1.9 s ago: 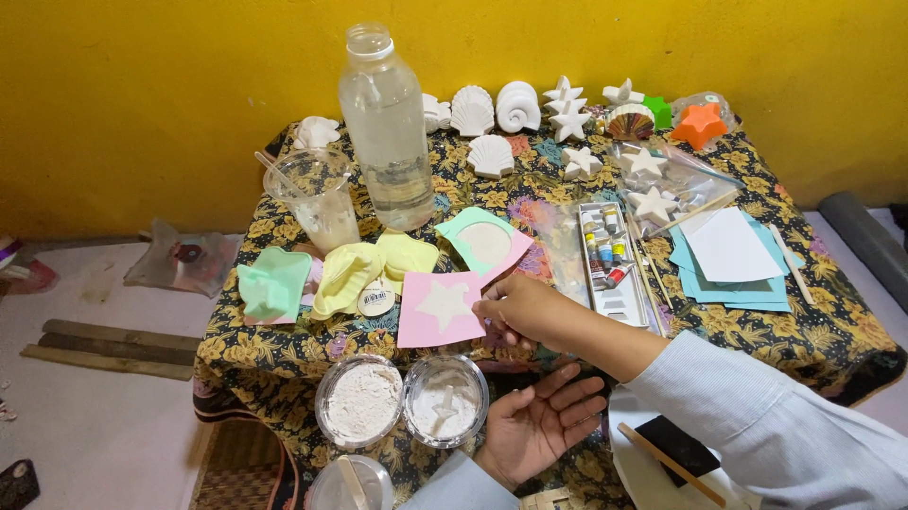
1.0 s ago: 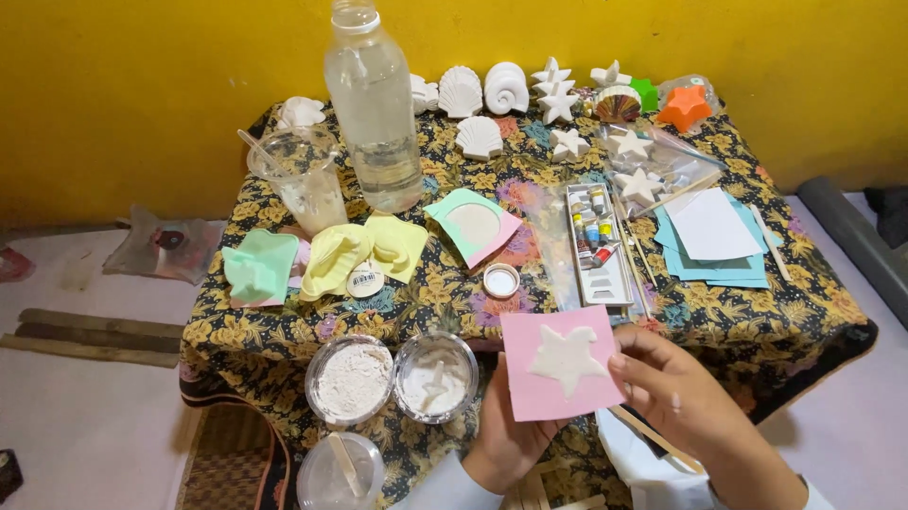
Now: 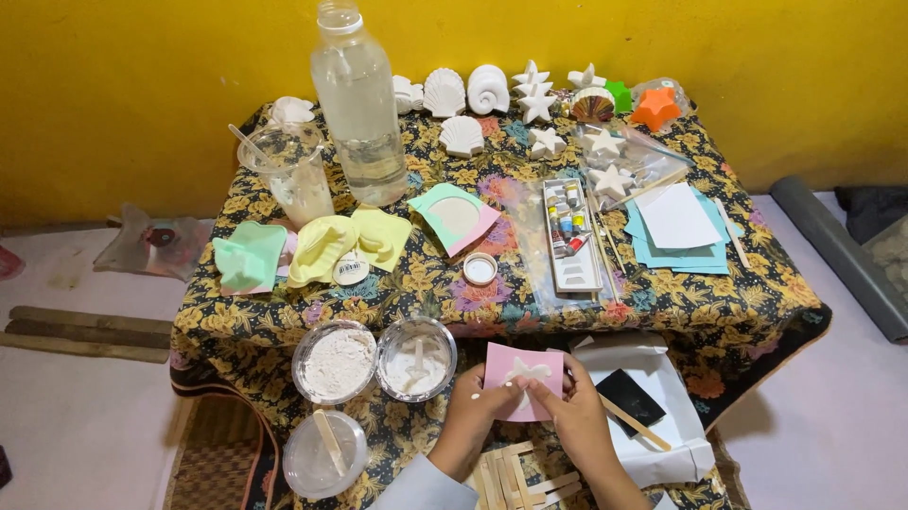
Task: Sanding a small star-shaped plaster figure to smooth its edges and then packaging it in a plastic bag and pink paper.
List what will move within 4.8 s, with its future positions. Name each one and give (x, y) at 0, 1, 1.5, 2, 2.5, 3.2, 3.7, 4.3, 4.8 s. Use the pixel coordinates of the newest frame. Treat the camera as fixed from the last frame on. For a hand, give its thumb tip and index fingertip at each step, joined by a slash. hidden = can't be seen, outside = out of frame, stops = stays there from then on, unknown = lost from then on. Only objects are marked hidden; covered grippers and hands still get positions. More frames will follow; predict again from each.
pink silicone star mold: (522, 382) (521, 386) (517, 392) (518, 396) (516, 395) (518, 403) (521, 405) (533, 400) (530, 403)
white plaster star: (526, 380) (526, 383) (523, 391) (519, 393) (520, 391) (521, 401) (526, 403) stops
left hand: (525, 377)/(520, 371) (525, 383)/(517, 349) (530, 389)/(518, 366) (529, 394)/(516, 371) (529, 390)/(514, 376) (533, 405)/(523, 383) (534, 406)/(527, 386) (513, 378)/(517, 377) (512, 377)/(508, 387)
right hand: (530, 378)/(549, 352) (556, 378)/(550, 386) (554, 378)/(548, 392) (551, 378)/(546, 390) (553, 378)/(549, 390) (547, 378)/(542, 384) (552, 375)/(548, 383) (560, 374)/(556, 388) (554, 376)/(554, 393)

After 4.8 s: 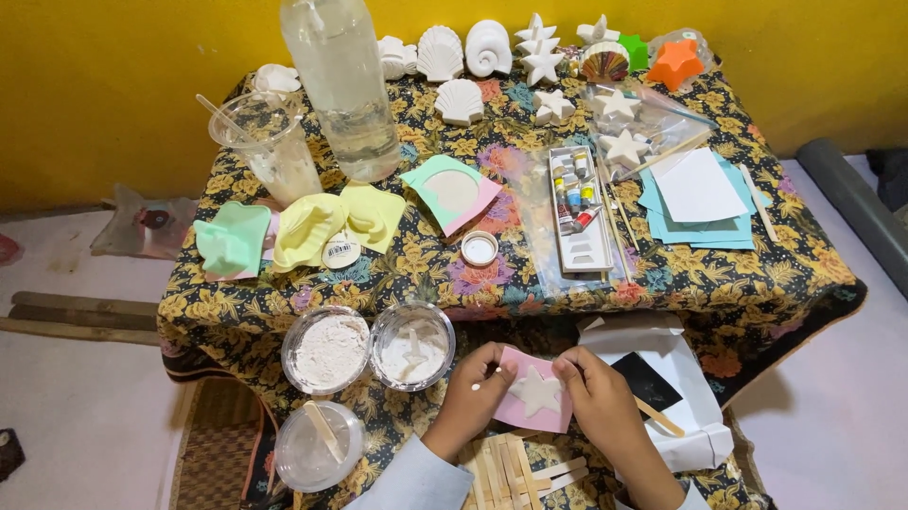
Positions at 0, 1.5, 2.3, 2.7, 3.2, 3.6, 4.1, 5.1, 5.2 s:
pink silicone star mold: (533, 390) (533, 369) (542, 322) (534, 314) (529, 306) (538, 324) (550, 342) (539, 343) (531, 336)
white plaster star: (536, 391) (537, 363) (546, 316) (538, 310) (533, 299) (539, 317) (550, 337) (535, 337) (524, 331)
left hand: (514, 363)/(510, 373) (498, 350)/(512, 355) (505, 320)/(513, 318) (493, 311)/(509, 307) (493, 318)/(498, 300) (530, 335)/(503, 298) (549, 346)/(537, 311) (553, 343)/(532, 321) (541, 333)/(520, 314)
right hand: (559, 361)/(560, 378) (576, 354)/(574, 376) (600, 306)/(583, 323) (584, 303)/(575, 322) (576, 317)/(566, 290) (584, 318)/(565, 309) (582, 316)/(569, 327) (571, 317)/(563, 326) (578, 318)/(571, 321)

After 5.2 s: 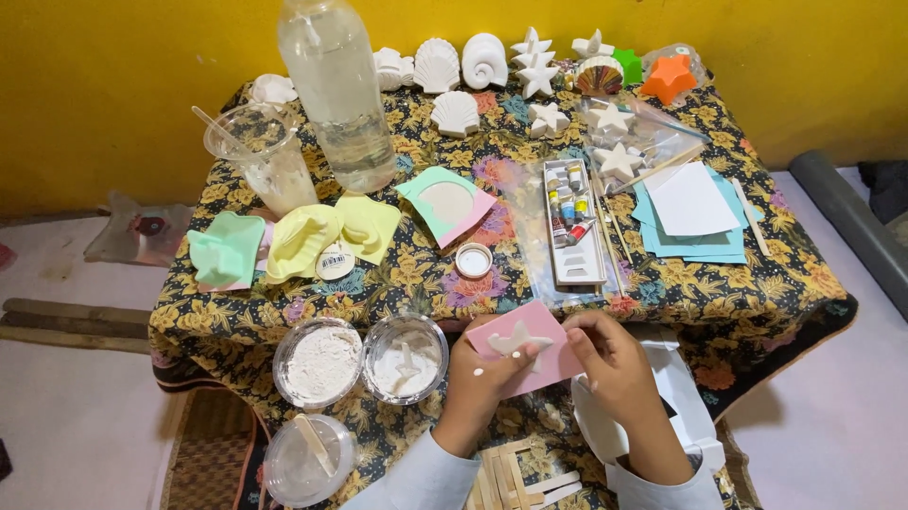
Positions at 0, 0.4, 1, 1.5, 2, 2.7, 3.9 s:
pink silicone star mold: (525, 348) (525, 347) (524, 345) (526, 344) (527, 345) (553, 348) (543, 359)
white plaster star: (518, 344) (518, 341) (514, 341) (516, 339) (518, 339) (553, 346) (540, 353)
left hand: (535, 347)/(514, 326) (533, 344)/(519, 319) (530, 343)/(513, 313) (534, 343)/(516, 310) (535, 344)/(514, 307) (519, 345)/(520, 329) (542, 357)/(528, 326)
right hand: (572, 331)/(565, 334) (558, 342)/(563, 372) (554, 343)/(549, 350) (561, 340)/(561, 358) (560, 340)/(565, 363) (591, 323)/(587, 332) (595, 332)/(586, 337)

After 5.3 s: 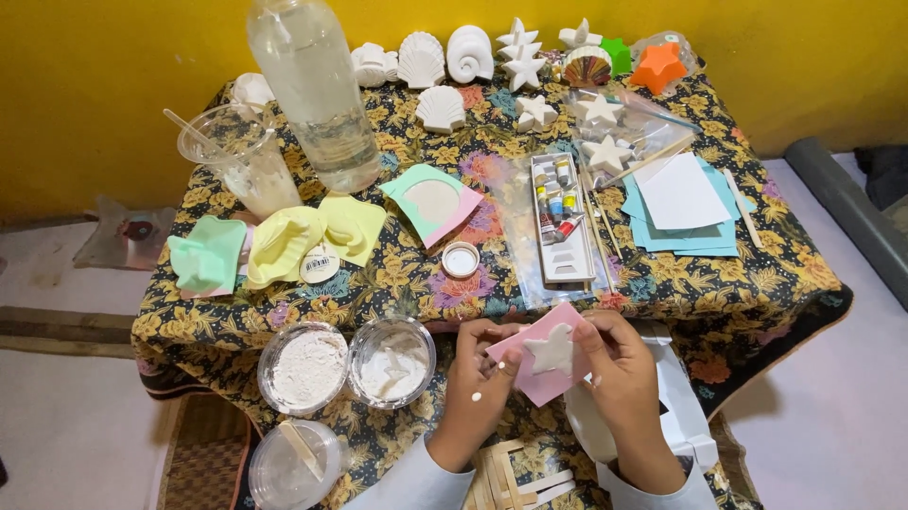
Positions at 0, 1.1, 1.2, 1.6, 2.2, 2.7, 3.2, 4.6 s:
pink silicone star mold: (543, 353) (524, 352) (523, 353) (523, 369) (532, 367) (529, 376) stops
white plaster star: (550, 351) (527, 355) (527, 356) (526, 369) (538, 369) (539, 374) (540, 381) (541, 391)
left hand: (517, 351)/(504, 334) (477, 342)/(494, 320) (475, 342)/(494, 324) (483, 346)/(508, 338) (543, 385)/(529, 330) (545, 384)/(536, 356) (540, 393)/(532, 360) (539, 408)/(536, 370)
right hand: (581, 326)/(572, 334) (568, 335)/(555, 343) (567, 335)/(554, 345) (566, 340)/(553, 340) (571, 340)/(562, 349) (575, 342)/(565, 354) stops

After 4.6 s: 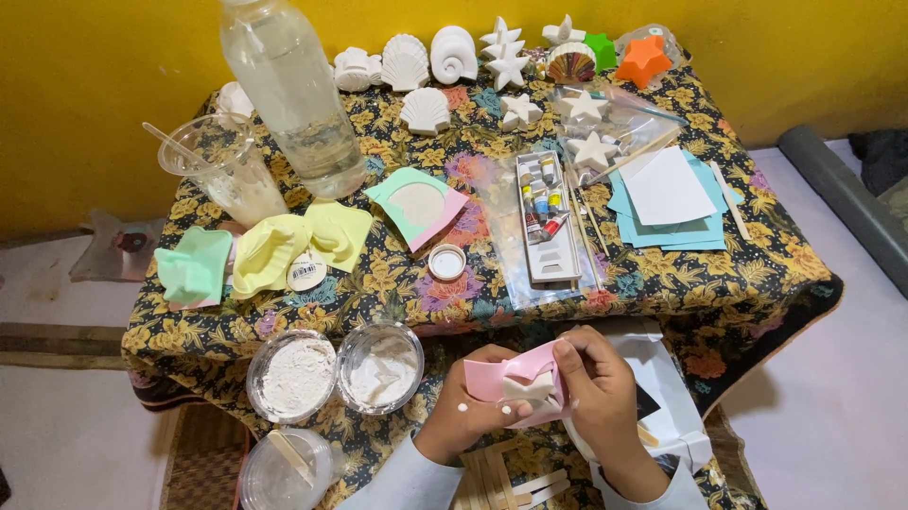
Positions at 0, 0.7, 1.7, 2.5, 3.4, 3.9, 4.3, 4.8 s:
pink silicone star mold: (519, 381) (517, 381) (518, 377) (520, 370) (515, 371) (486, 352) (490, 351) (493, 339)
white plaster star: (529, 392) (529, 395) (529, 400) (532, 388) (534, 384) (523, 353) (531, 367) (530, 377)
left hand: (528, 410)/(525, 371) (528, 414)/(523, 376) (526, 421)/(525, 380) (481, 348)/(506, 347) (477, 346)/(496, 355) (446, 339)/(472, 330) (451, 348)/(479, 352) (489, 358)/(487, 335)
right hand: (561, 344)/(553, 357) (557, 343)/(551, 364) (557, 342)/(549, 362) (564, 334)/(552, 350) (593, 330)/(559, 304) (516, 388)/(527, 334) (519, 384)/(531, 353) (519, 393)/(537, 355)

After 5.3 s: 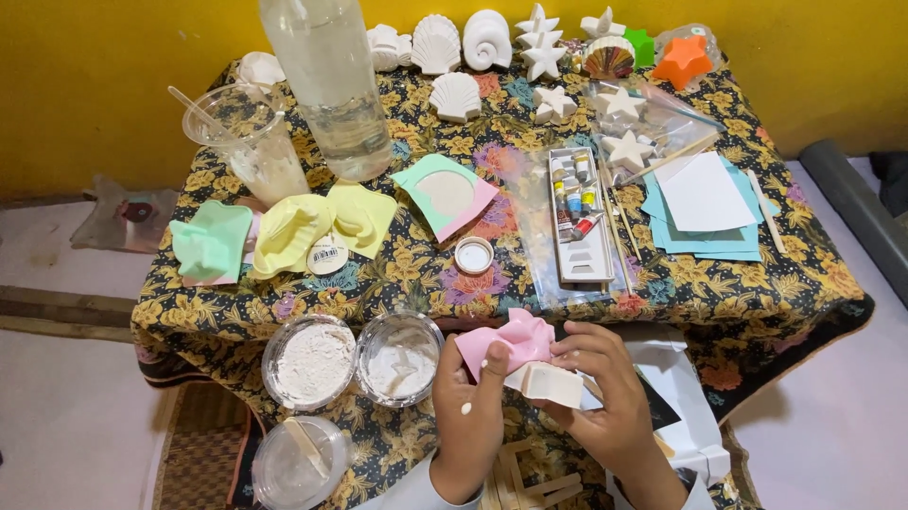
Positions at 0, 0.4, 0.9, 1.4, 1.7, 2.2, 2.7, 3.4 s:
pink silicone star mold: (506, 344) (508, 342) (525, 336) (519, 330) stops
white plaster star: (549, 384) (549, 383) (566, 351) stops
left hand: (496, 344)/(498, 346) (494, 344)/(498, 349) (518, 364)/(522, 368) (507, 359)/(514, 352) (503, 355)/(510, 346) (503, 355)/(505, 348) (493, 346)/(502, 347) (502, 357)/(502, 347)
right hand: (534, 400)/(553, 362) (537, 401)/(554, 361) (562, 365)/(567, 332) (553, 358)/(561, 334) (553, 358)/(560, 335) (554, 358)/(559, 335) (557, 360)/(560, 332) (562, 363)/(561, 335)

